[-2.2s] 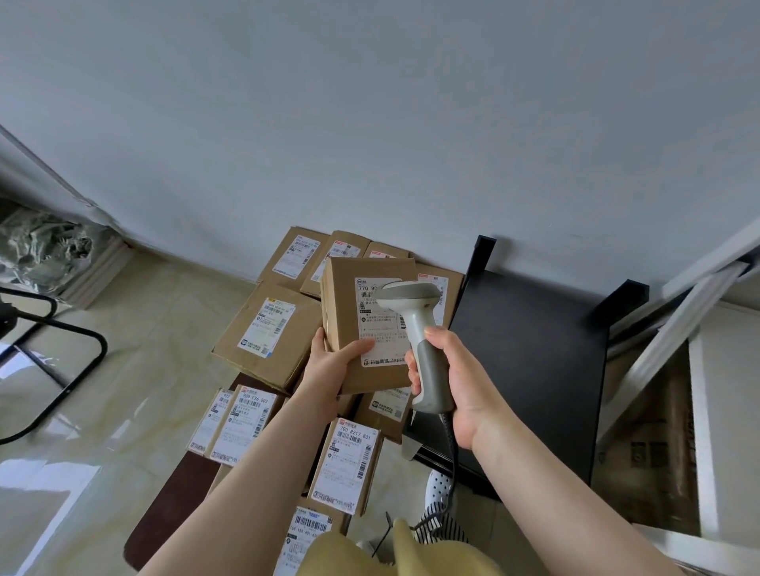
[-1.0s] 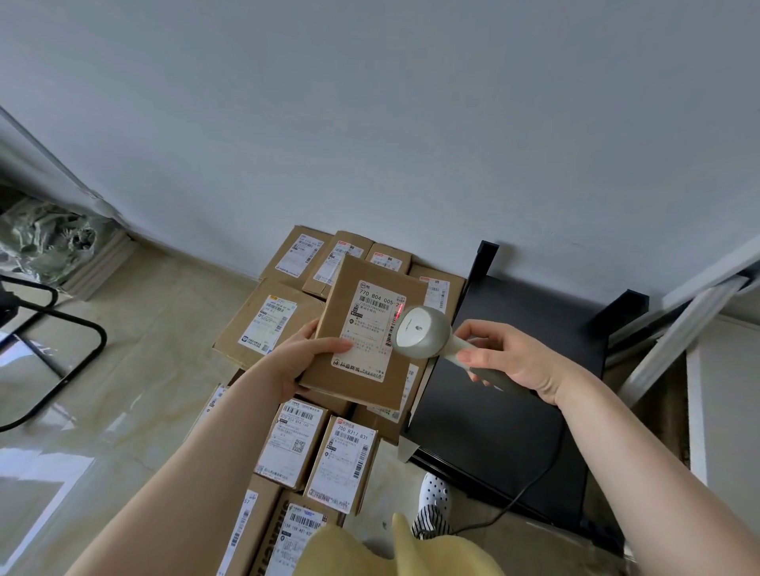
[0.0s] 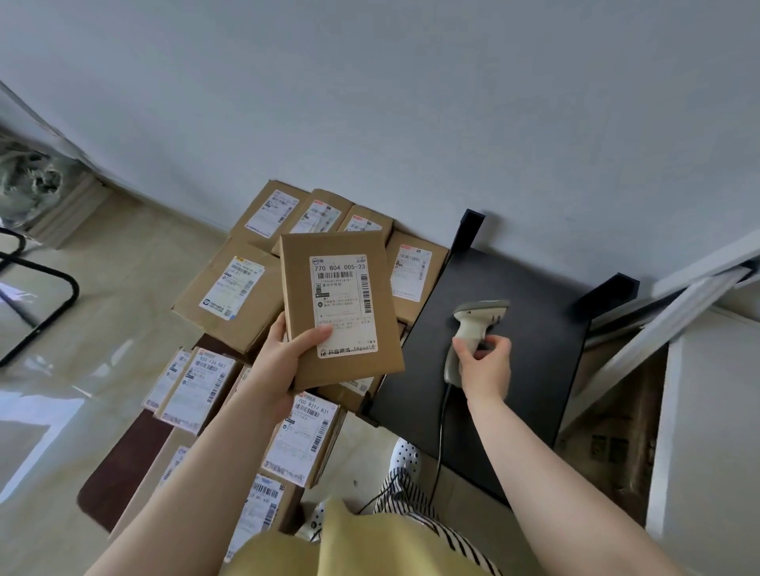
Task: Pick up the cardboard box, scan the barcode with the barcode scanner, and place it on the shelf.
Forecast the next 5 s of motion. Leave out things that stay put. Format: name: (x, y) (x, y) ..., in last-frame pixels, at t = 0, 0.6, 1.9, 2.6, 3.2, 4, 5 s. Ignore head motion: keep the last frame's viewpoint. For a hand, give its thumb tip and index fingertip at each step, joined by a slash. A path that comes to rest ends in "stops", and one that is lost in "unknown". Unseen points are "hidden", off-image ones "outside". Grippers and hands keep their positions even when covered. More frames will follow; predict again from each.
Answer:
plain cardboard box with white label: (341, 309) (363, 551) hidden hidden outside outside outside
left hand: (333, 334)/(317, 310) (355, 481)/(346, 402) unknown
right hand: (459, 338)/(482, 342) (405, 497)/(433, 420) unknown

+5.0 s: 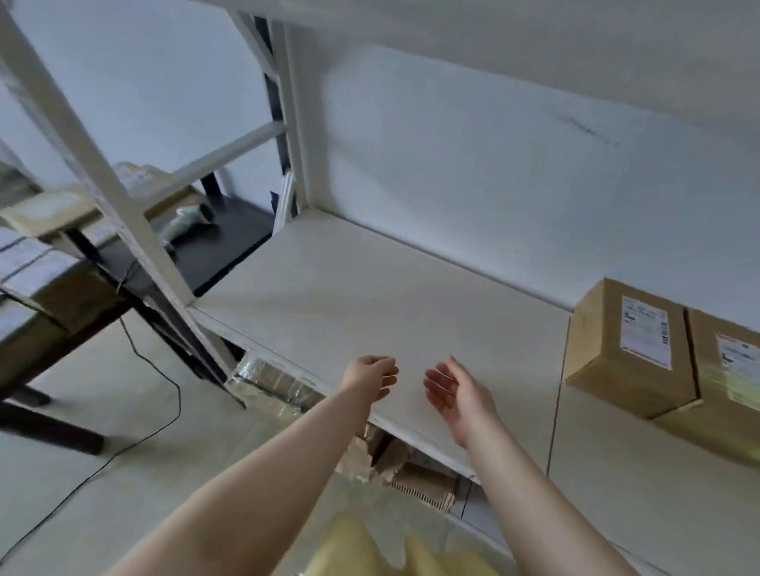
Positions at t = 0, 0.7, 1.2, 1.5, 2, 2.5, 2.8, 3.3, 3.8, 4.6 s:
small cardboard box with black lettering: hidden outside outside outside outside outside outside outside outside (21, 175)
left hand: (392, 362)/(393, 366) (42, 372)/(46, 375) outside outside outside outside outside outside outside outside
right hand: (442, 359)/(432, 370) (85, 350)/(81, 365) outside outside outside/(12, 359) outside outside outside outside (138, 218)/(173, 228)

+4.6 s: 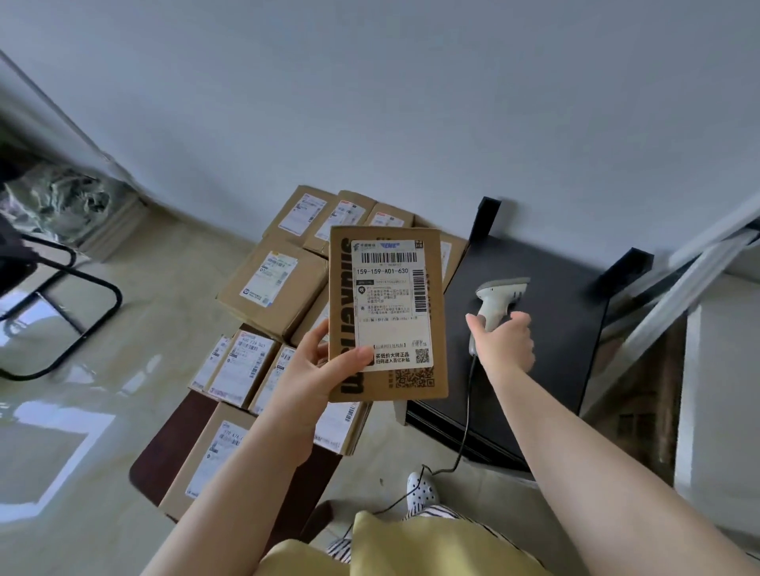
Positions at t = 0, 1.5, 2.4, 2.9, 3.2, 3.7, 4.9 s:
grey handheld barcode scanner: (493, 311) (433, 305) (491, 323) (491, 334) (487, 328) (496, 326) (497, 321)
small cardboard box with black lettering: (387, 314) (384, 307) (370, 298) (368, 310) (364, 310) (365, 319) (436, 437)
left hand: (374, 360)/(355, 324) (396, 338)/(363, 311) (358, 334)/(350, 307) (354, 344)/(343, 306) (346, 341)/(341, 309) (358, 355)/(350, 326) (397, 527)/(408, 450)
right hand: (469, 315)/(510, 320) (431, 304)/(418, 307) (501, 331)/(478, 326) (494, 351)/(483, 342) (492, 340)/(473, 331) (485, 329)/(501, 329) (438, 542)/(465, 466)

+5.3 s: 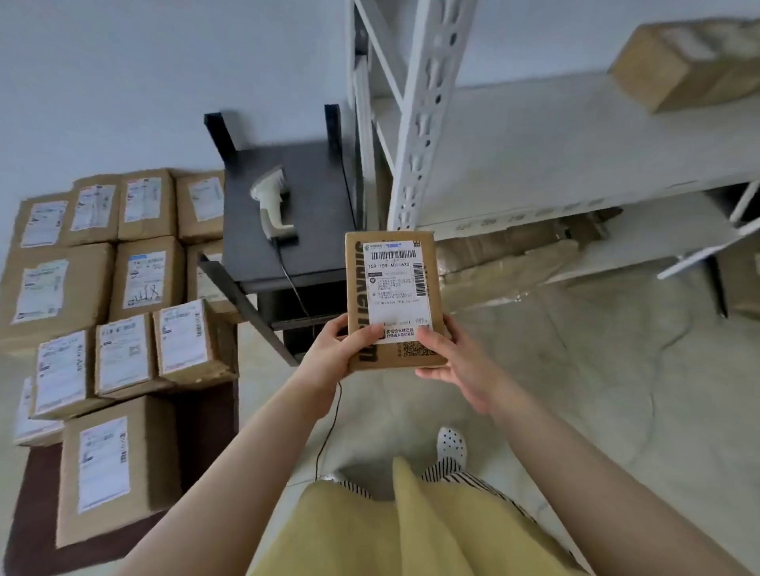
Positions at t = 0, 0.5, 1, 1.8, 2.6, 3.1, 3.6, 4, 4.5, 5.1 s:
small cardboard box with black lettering: (394, 298) (634, 261) (698, 189) (663, 96) (657, 59) (648, 59) (649, 60) (649, 60) hidden hidden
left hand: (386, 331)/(375, 317) (637, 282)/(602, 274) (716, 201)/(645, 212) (658, 113)/(634, 122) (649, 77)/(645, 78) (640, 75)/(637, 76) (636, 85)/(613, 103) (583, 132)/(580, 136) (451, 315)/(449, 314) (314, 442)/(313, 443)
right hand: (409, 329)/(419, 312) (651, 286)/(626, 283) (718, 204)/(694, 209) (674, 101)/(661, 119) (666, 68)/(661, 87) (660, 66)/(645, 88) (658, 74)/(642, 104) (608, 125)/(598, 137) (472, 262)/(472, 269) (324, 360)/(326, 364)

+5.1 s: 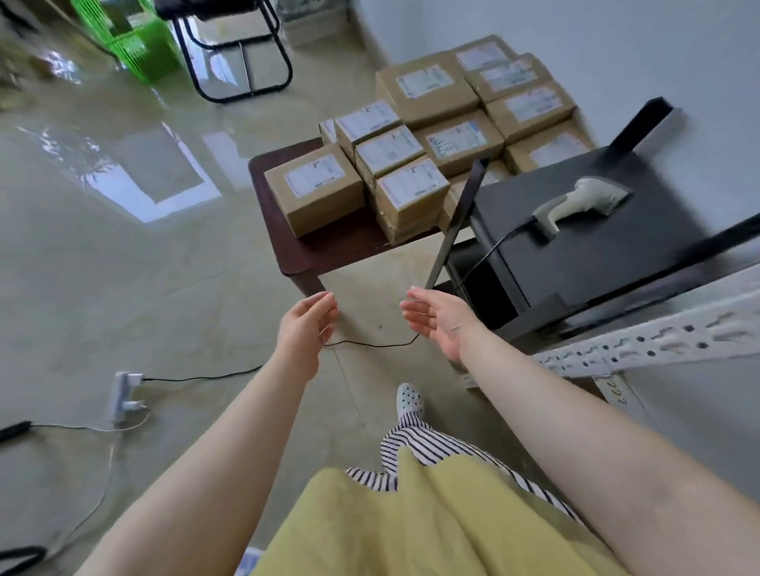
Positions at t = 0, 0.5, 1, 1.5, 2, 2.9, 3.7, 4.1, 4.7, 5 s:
grey handheld barcode scanner: (578, 203) (578, 203) (578, 203) (578, 203) (578, 203) (572, 202) (598, 168) (595, 49) (570, 48) (600, 52)
deep cardboard box with white label: (316, 186) (316, 186) (317, 183) (307, 224) (303, 143) (503, 50) (510, 45) (522, 60) (518, 58) (525, 46)
left hand: (333, 298)/(332, 296) (295, 196)/(279, 201) (296, 173)/(282, 161) (294, 220)/(278, 223) (272, 135)/(276, 131) (492, 42)/(467, 24) (506, 38)/(474, 17) (510, 62)/(486, 27) (515, 61)/(488, 30) (506, 37)/(501, 21)
right hand: (408, 289)/(406, 294) (351, 202)/(353, 217) (313, 186)/(326, 208) (304, 222)/(330, 228) (300, 138)/(333, 150) (570, 166)/(595, 193) (609, 128)/(604, 145) outside/(582, 14) outside/(557, 19) (610, 2)/(588, 37)

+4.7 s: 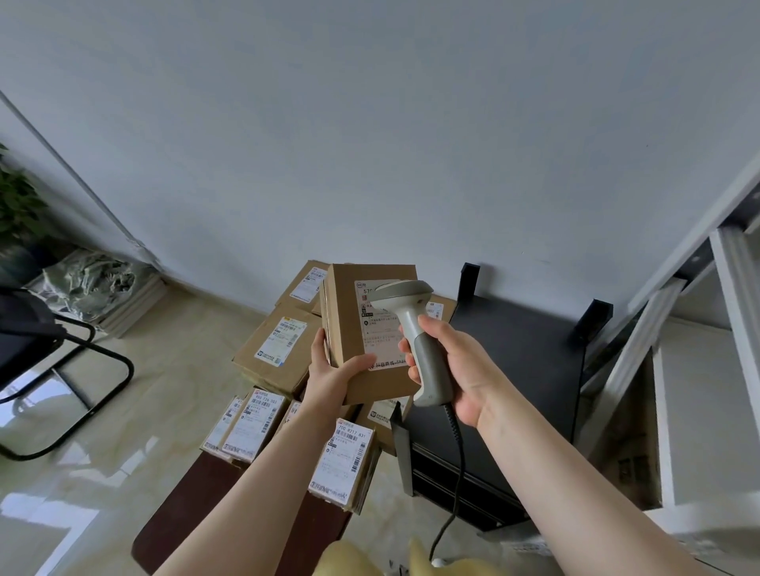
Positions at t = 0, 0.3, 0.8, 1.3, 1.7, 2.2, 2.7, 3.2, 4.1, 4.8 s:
grey handheld barcode scanner: (418, 334) (445, 333) (448, 350) (452, 348) (493, 375) (482, 382) (484, 376) (484, 376) (484, 376) hidden
deep cardboard box with white label: (369, 331) (371, 325) (357, 330) (350, 329) (338, 337) (336, 337) (366, 331) (480, 471) outside outside
left hand: (378, 357)/(330, 327) (363, 356)/(337, 316) (340, 358)/(334, 312) (333, 354)/(326, 313) (326, 366)/(316, 326) (324, 365)/(312, 333) (348, 365)/(343, 332) (447, 513)/(446, 445) outside outside
right hand: (413, 318)/(399, 336) (438, 327)/(434, 339) (455, 358)/(447, 360) (444, 356)/(445, 353) (485, 369)/(494, 375) (471, 379)/(489, 387) (469, 340)/(473, 356) (497, 531)/(515, 494) outside outside

